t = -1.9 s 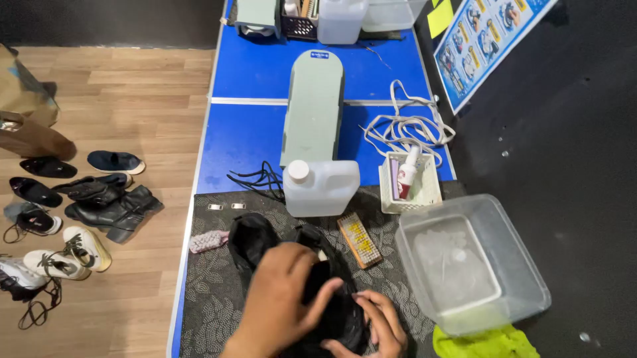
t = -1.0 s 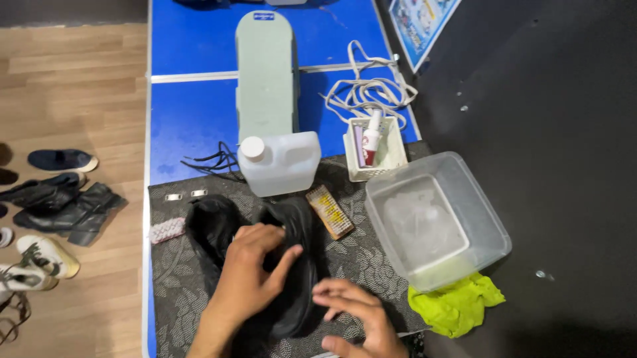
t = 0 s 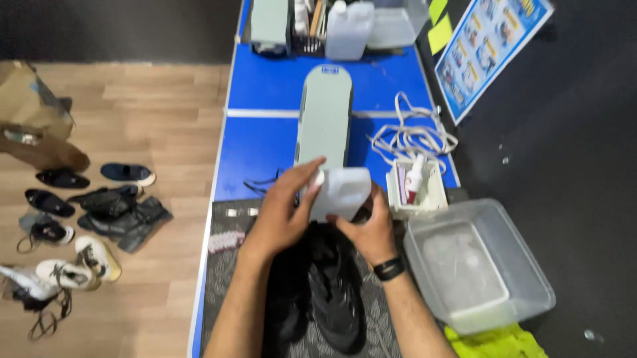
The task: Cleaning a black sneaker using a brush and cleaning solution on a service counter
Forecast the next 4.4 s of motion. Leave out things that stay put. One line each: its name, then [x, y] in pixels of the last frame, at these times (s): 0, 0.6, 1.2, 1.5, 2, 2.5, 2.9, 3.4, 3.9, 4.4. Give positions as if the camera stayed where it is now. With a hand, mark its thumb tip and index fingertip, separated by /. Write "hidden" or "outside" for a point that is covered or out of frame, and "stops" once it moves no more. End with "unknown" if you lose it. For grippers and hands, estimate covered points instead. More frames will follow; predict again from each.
white screw cap: [317, 178] [313, 185] [314, 189] [310, 181] [316, 186] [316, 186] [317, 182] [317, 179] [310, 188] [287, 180]
left hand: [317, 187]/[325, 160] [332, 191]/[305, 176] [337, 193]/[313, 178] [315, 199]/[321, 169] [330, 193]/[318, 165] [328, 193]/[315, 168] [321, 191]/[328, 174] [313, 189]/[306, 185] [329, 191]/[314, 177] [299, 178]/[288, 163]
right hand: [332, 218]/[364, 180] [326, 224]/[350, 185] [328, 226]/[355, 187] [335, 225]/[359, 186] [330, 226]/[351, 186] [329, 225]/[353, 188] [330, 226]/[355, 189] [327, 226]/[355, 187] [327, 225]/[350, 188] [324, 223]/[349, 187]

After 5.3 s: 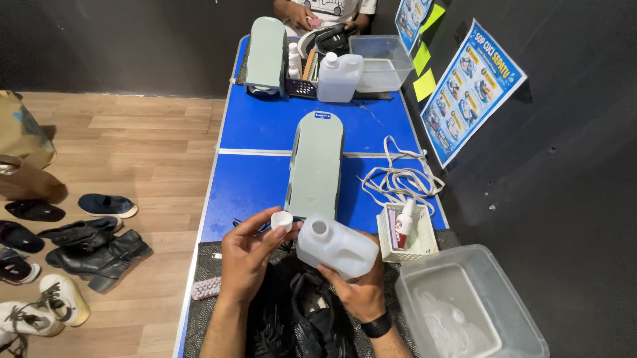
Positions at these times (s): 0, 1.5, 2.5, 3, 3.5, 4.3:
translucent plastic jug: [338, 249] outside outside outside outside outside
white screw cap: [282, 222] outside outside outside outside outside
left hand: [283, 231]/[281, 209] outside outside outside outside outside/[391, 356]
right hand: [320, 267]/[353, 234] outside outside outside outside outside

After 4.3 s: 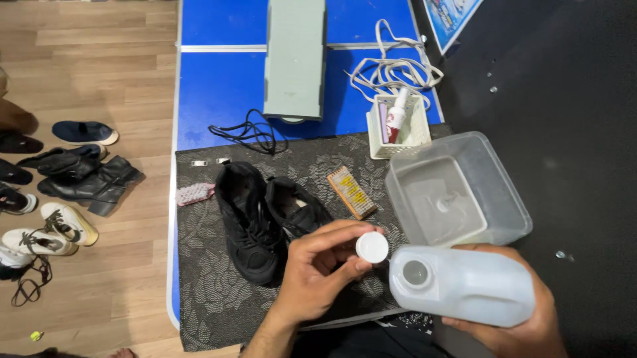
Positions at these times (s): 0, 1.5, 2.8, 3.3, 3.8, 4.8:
translucent plastic jug: [462, 285] [480, 294] hidden hidden hidden [352, 64]
white screw cap: [371, 248] [418, 189] [429, 235] hidden hidden [346, 9]
left hand: [369, 260]/[373, 231] [413, 192]/[419, 172] [439, 255]/[448, 228] [352, 203]/[366, 162] [202, 153]/[177, 133] [181, 162]/[163, 161]
right hand: [442, 322]/[469, 253] [464, 311]/[517, 270] unknown

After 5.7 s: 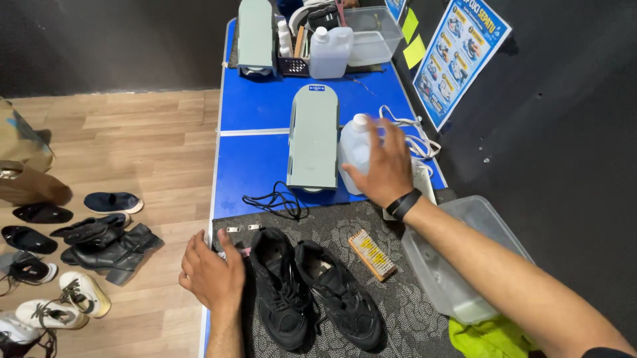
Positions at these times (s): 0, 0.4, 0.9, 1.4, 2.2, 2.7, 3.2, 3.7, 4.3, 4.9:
pale green shoe rack: [314, 137] [312, 136] [313, 142] [313, 144] [314, 141] [312, 142] [309, 134] [258, 126] [230, 138] [251, 142]
left hand: [221, 233]/[202, 233] [218, 236]/[199, 235] [216, 235]/[198, 234] [213, 235]/[195, 234] [320, 204]/[324, 200] [319, 197]/[321, 194] [313, 181]/[314, 178] [247, 168]/[256, 172] [225, 183]/[234, 181] [248, 186]/[256, 190]
right hand: [341, 170]/[362, 123] [330, 191]/[330, 188] [349, 196]/[332, 187] [335, 196]/[334, 191] [331, 219]/[328, 213] [324, 207]/[322, 202] [323, 209]/[321, 200] [321, 204]/[321, 201] stops

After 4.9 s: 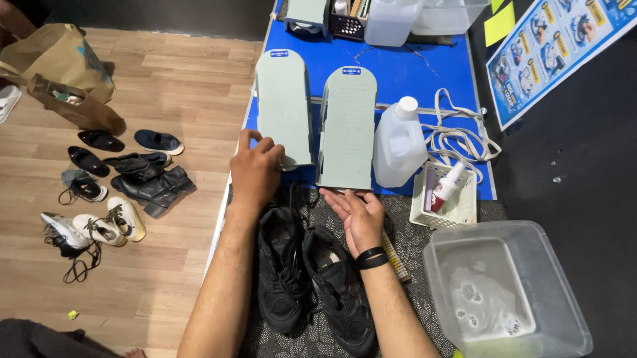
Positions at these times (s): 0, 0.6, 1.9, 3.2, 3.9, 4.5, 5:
left hand: [270, 156]/[277, 162] [279, 135]/[270, 126] [231, 322]/[244, 304] [225, 311]/[208, 281] [227, 326]/[242, 276] [256, 296]/[249, 267] [257, 281]/[244, 254]

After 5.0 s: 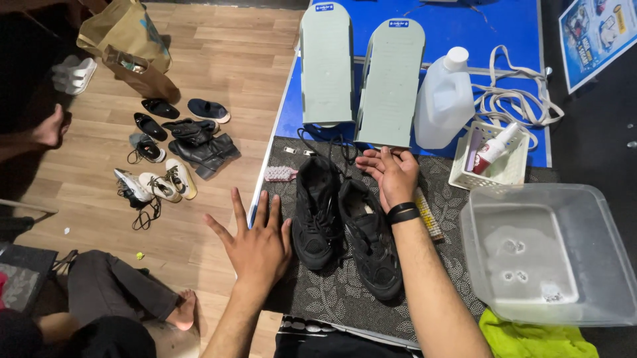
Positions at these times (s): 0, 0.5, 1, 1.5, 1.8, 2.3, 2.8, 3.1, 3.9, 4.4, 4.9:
black sneaker: [369, 239] [369, 239] [369, 239] [369, 239] [369, 239] [369, 239] [369, 239] [369, 239] [369, 239] [361, 236] [359, 231]
black sneaker: [317, 212] [317, 212] [317, 212] [317, 212] [317, 212] [317, 212] [317, 212] [317, 212] [317, 213] [316, 233] [292, 244]
wooden brush with yellow bristles: [428, 215] [428, 215] [428, 215] [428, 215] [428, 215] [419, 211] [416, 216] [424, 198] [425, 185] stops
left hand: [288, 222]/[277, 199] [268, 217]/[246, 194] [297, 279]/[291, 239] [270, 294]/[269, 262] unknown
right hand: [383, 146]/[383, 147] [385, 146]/[384, 150] [383, 145]/[379, 151] [374, 147]/[375, 156] [368, 176]/[381, 157] [433, 236]/[439, 217] [408, 236]/[428, 203] [412, 209]/[436, 185] [362, 291]/[396, 243] [342, 280]/[388, 252] [326, 297]/[334, 264]

